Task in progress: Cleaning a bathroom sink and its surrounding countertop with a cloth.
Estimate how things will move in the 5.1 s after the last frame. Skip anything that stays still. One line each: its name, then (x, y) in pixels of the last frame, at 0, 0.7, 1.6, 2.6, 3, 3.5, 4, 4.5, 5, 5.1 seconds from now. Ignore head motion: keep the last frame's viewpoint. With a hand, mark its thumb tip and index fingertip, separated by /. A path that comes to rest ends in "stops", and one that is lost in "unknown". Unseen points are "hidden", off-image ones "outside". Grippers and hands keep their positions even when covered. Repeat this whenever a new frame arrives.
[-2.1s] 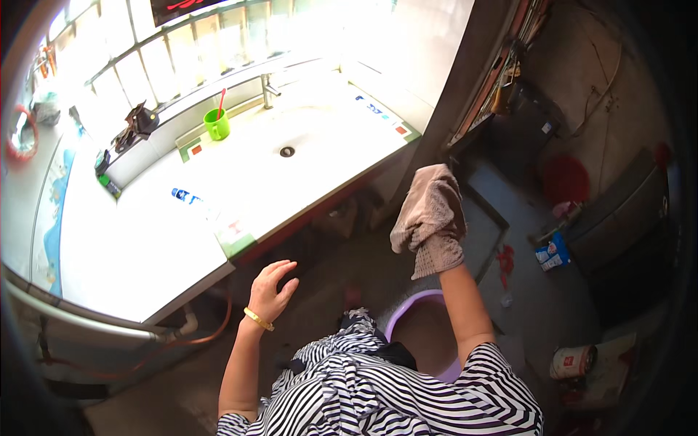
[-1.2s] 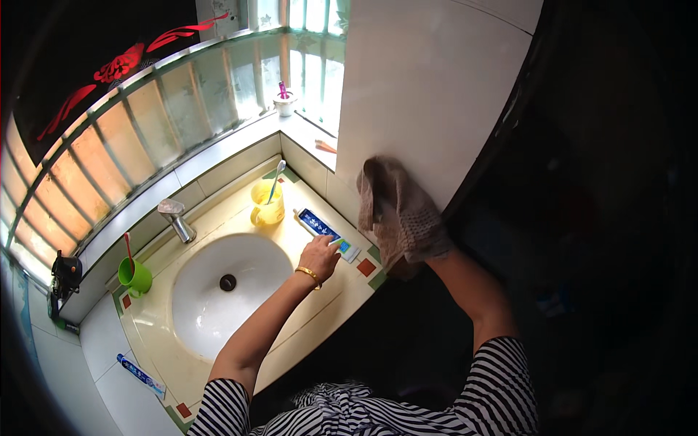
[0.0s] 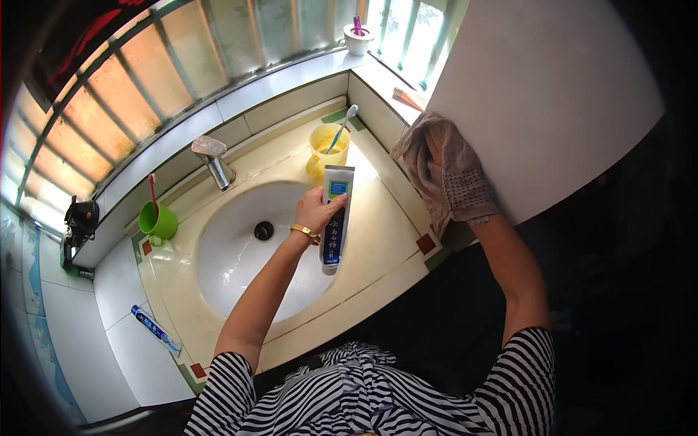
brown cleaning cloth: (442, 174) (400, 210) (319, 160) (334, 182) (371, 258) (386, 240) (385, 194) (381, 246) (287, 335) (269, 341)
blue and white toothpaste tube: (335, 218) (316, 183) (213, 332) (195, 336) (185, 348) (187, 349) (202, 349) (189, 353) (178, 373) (181, 379)
yellow mug with blue toothbrush: (328, 149) (329, 144) (211, 282) (184, 286) (177, 305) (177, 306) (196, 303) (184, 310) (165, 338) (167, 344)
left hand: (353, 197)/(344, 200) (321, 171)/(318, 167) (211, 338)/(208, 341) (178, 334)/(178, 335) (175, 342)/(173, 332) (178, 344)/(174, 335) (185, 348)/(183, 348) (175, 349)/(175, 349) (164, 372)/(164, 366) (165, 378)/(165, 371)
right hand: (433, 156)/(441, 124) (384, 197)/(388, 177) (284, 145)/(301, 129) (329, 183)/(330, 160) (369, 264)/(374, 234) (383, 228)/(393, 202) (377, 182)/(373, 156) (379, 251)/(376, 224) (274, 340)/(261, 318) (254, 352)/(239, 332)

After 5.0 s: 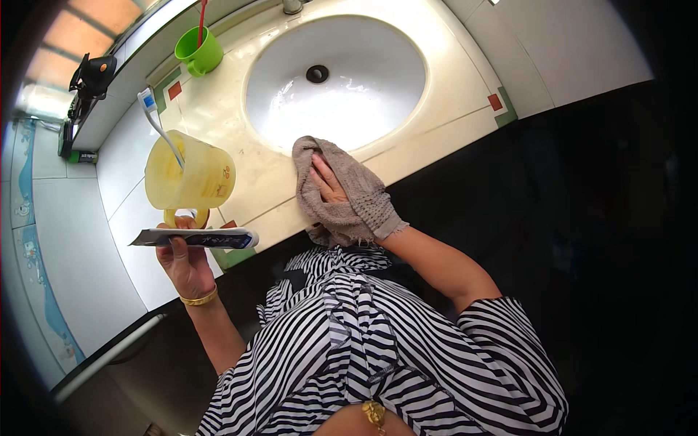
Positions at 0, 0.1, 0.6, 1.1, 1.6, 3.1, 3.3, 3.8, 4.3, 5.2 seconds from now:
brown cleaning cloth: (342, 194) (318, 202) (304, 194) (429, 137) (485, 119) (521, 127) (524, 84) (484, 104) (468, 186) (468, 180)
blue and white toothpaste tube: (196, 238) (199, 247) (191, 251) (203, 232) (217, 233) (264, 192) (271, 189) (325, 141) (506, 91) (498, 104)
yellow mug with blue toothbrush: (189, 174) (189, 187) (181, 194) (196, 175) (211, 176) (268, 133) (273, 128) (347, 69) (515, 62) (517, 64)
left hand: (174, 239)/(176, 231) (175, 249)/(176, 239) (165, 257)/(163, 242) (173, 236)/(175, 221) (196, 226)/(193, 211) (248, 181)/(246, 169) (254, 182)/(250, 168) (311, 132)/(304, 120) (490, 76)/(488, 71) (491, 90)/(487, 89)
right hand: (324, 201)/(314, 170) (296, 217)/(281, 188) (293, 206)/(277, 178) (423, 135)/(434, 105) (482, 113)/(498, 94) (520, 96)/(523, 94) (518, 51)/(520, 51) (489, 83)/(493, 78) (469, 175)/(474, 166) (466, 173)/(472, 165)

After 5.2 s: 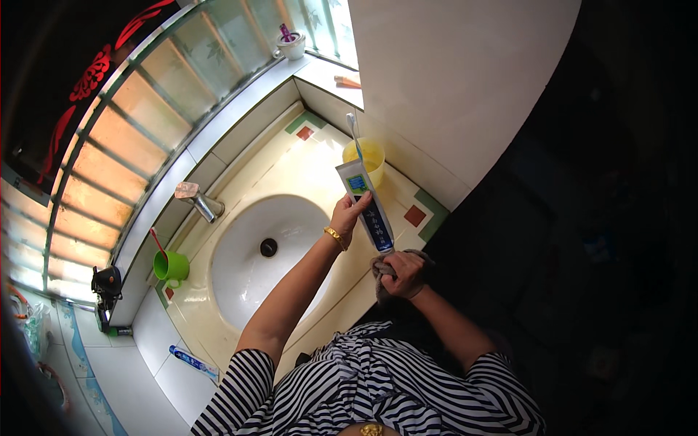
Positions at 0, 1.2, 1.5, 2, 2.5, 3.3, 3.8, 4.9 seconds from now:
brown cleaning cloth: (393, 275) (340, 257) (341, 254) (271, 117) (343, 82) (319, 65) (322, 76) (278, 77)
blue and white toothpaste tube: (366, 207) (353, 202) stops
small beige tube: (347, 82) (347, 83) (362, 88) (217, 121) (222, 237) (252, 250) (244, 280) (254, 281)
left hand: (367, 192)/(370, 190) (337, 99)/(347, 87) (354, 90)/(361, 79) (239, 136)/(221, 120) (244, 254)/(226, 232) (269, 269)/(251, 250) (259, 292)/(242, 275) (268, 295)/(252, 283)
right hand: (388, 270)/(389, 262) (373, 240)/(369, 209) (372, 256)/(358, 238) (279, 131)/(279, 71) (336, 96)/(351, 86) (304, 87)/(315, 64) (325, 98)/(330, 76) (260, 95)/(271, 78)

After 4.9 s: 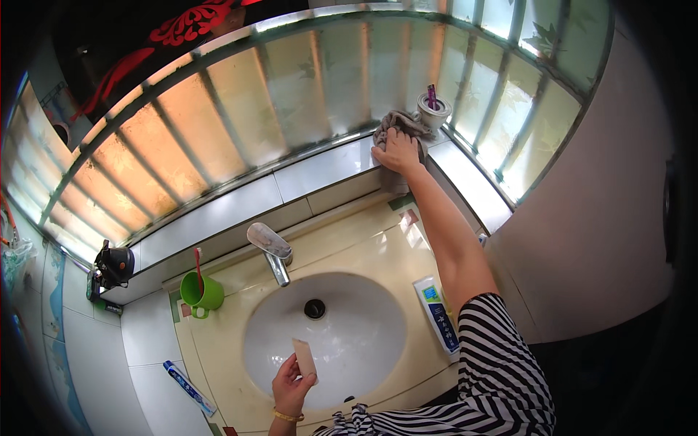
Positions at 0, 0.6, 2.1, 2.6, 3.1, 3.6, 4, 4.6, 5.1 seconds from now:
brown cleaning cloth: (399, 140) (279, 188) (427, 166) (454, 190) (456, 188) (445, 164) (468, 188) (457, 202) (436, 162)
small beige tube: (305, 360) (294, 364) (293, 365) (286, 377) (274, 381) (286, 367) (269, 378) (265, 379) (277, 375)
left hand: (314, 376)/(296, 354) (305, 380)/(287, 358) (303, 381)/(283, 357) (298, 393)/(278, 369) (285, 396)/(266, 375) (296, 383)/(278, 360) (279, 391)/(262, 370) (283, 391)/(265, 369) (288, 388)/(270, 368)
right hand: (372, 150)/(390, 135) (266, 204)/(266, 190) (437, 159)/(447, 155) (471, 183)/(477, 186) (455, 144)/(458, 139) (455, 159)/(458, 146) (480, 184)/(490, 178) (478, 190)/(484, 182) (435, 155)/(448, 143)

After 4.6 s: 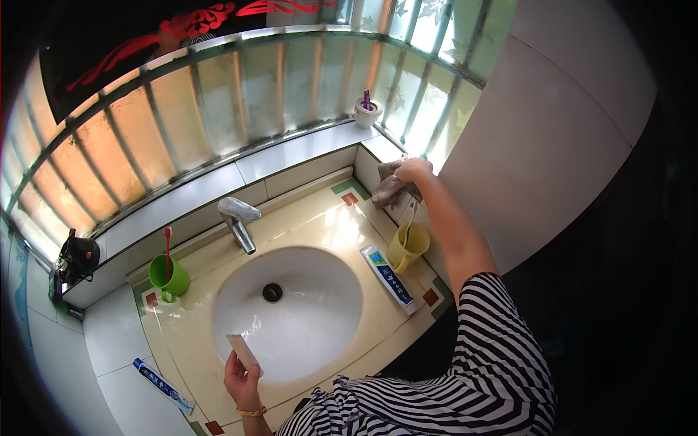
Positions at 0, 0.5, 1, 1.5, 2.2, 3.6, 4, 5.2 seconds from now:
brown cleaning cloth: (396, 183) (377, 153) (325, 158) (225, 176) (251, 179) (346, 185) (330, 197) (329, 193)
small beige tube: (243, 353) (255, 346) (257, 343) (256, 350) (255, 338) (300, 272) (404, 168) (423, 183)
left hand: (263, 361)/(241, 344) (267, 359)/(245, 344) (270, 358)/(249, 341) (270, 365)/(249, 351) (269, 353)/(248, 338) (307, 296)/(290, 271) (408, 182)/(394, 165) (309, 275)/(310, 261)
right hand: (413, 171)/(419, 166) (376, 146)/(387, 137) (336, 143)/(333, 133) (233, 175)/(226, 169) (264, 172)/(236, 175) (344, 193)/(352, 186) (337, 205)/(344, 196) (330, 203)/(331, 192)

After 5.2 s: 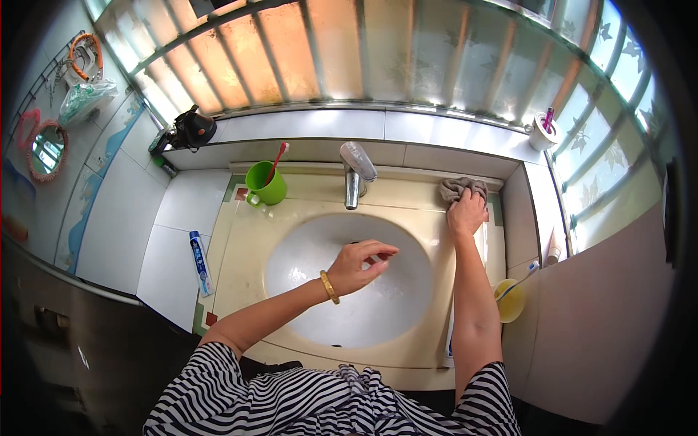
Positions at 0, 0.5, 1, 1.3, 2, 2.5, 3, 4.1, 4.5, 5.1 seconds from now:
brown cleaning cloth: (462, 193) (444, 169) (430, 131) (375, 116) (304, 130) (249, 137) (240, 140) (396, 118) (313, 132) (254, 145)
green mug with red toothbrush: (265, 183) (265, 183) (265, 183) (265, 183) (237, 193) (195, 225) (202, 224) (206, 223) (201, 226) (193, 234)
left hand: (386, 262)/(396, 249) (272, 256)/(246, 231) (276, 259)/(249, 233) (271, 244)/(249, 221) (240, 217)/(244, 223) (204, 255)/(208, 260) (207, 256)/(211, 259) (211, 254)/(214, 260) (207, 259)/(209, 263) (195, 264)/(199, 266)
right hand: (458, 203)/(465, 193) (463, 150)/(463, 135) (428, 128)/(427, 116) (385, 130)/(368, 116) (309, 130)/(292, 119) (241, 128)/(247, 120) (234, 126)/(244, 123) (398, 120)/(397, 108) (304, 126)/(301, 117) (259, 154)/(244, 143)

